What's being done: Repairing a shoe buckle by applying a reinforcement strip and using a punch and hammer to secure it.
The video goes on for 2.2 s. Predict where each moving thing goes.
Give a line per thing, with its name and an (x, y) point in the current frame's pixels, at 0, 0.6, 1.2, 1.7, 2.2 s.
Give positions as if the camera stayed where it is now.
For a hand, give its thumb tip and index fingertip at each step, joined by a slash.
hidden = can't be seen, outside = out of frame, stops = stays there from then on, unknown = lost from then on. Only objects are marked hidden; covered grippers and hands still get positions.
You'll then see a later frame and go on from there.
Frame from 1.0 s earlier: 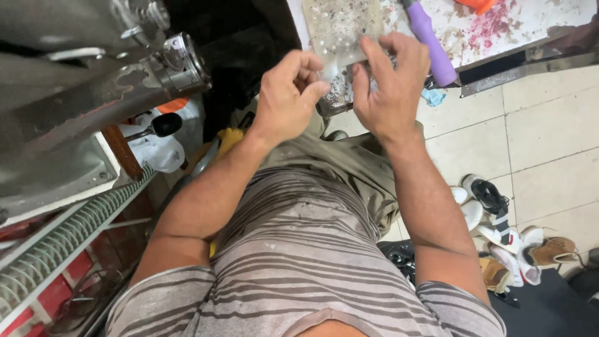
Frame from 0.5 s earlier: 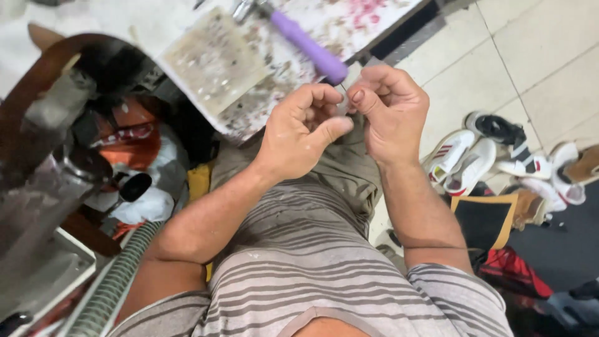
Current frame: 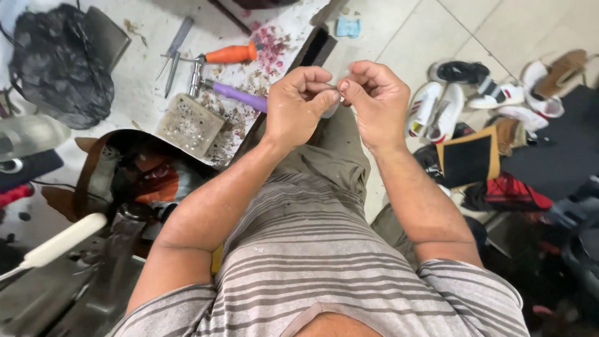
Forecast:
translucent reinforcement strip: (338, 89) (449, 66) outside outside outside
left hand: (334, 93)/(329, 79) (445, 69)/(447, 43) outside outside outside
right hand: (341, 81)/(349, 69) (448, 88)/(476, 67) outside outside outside

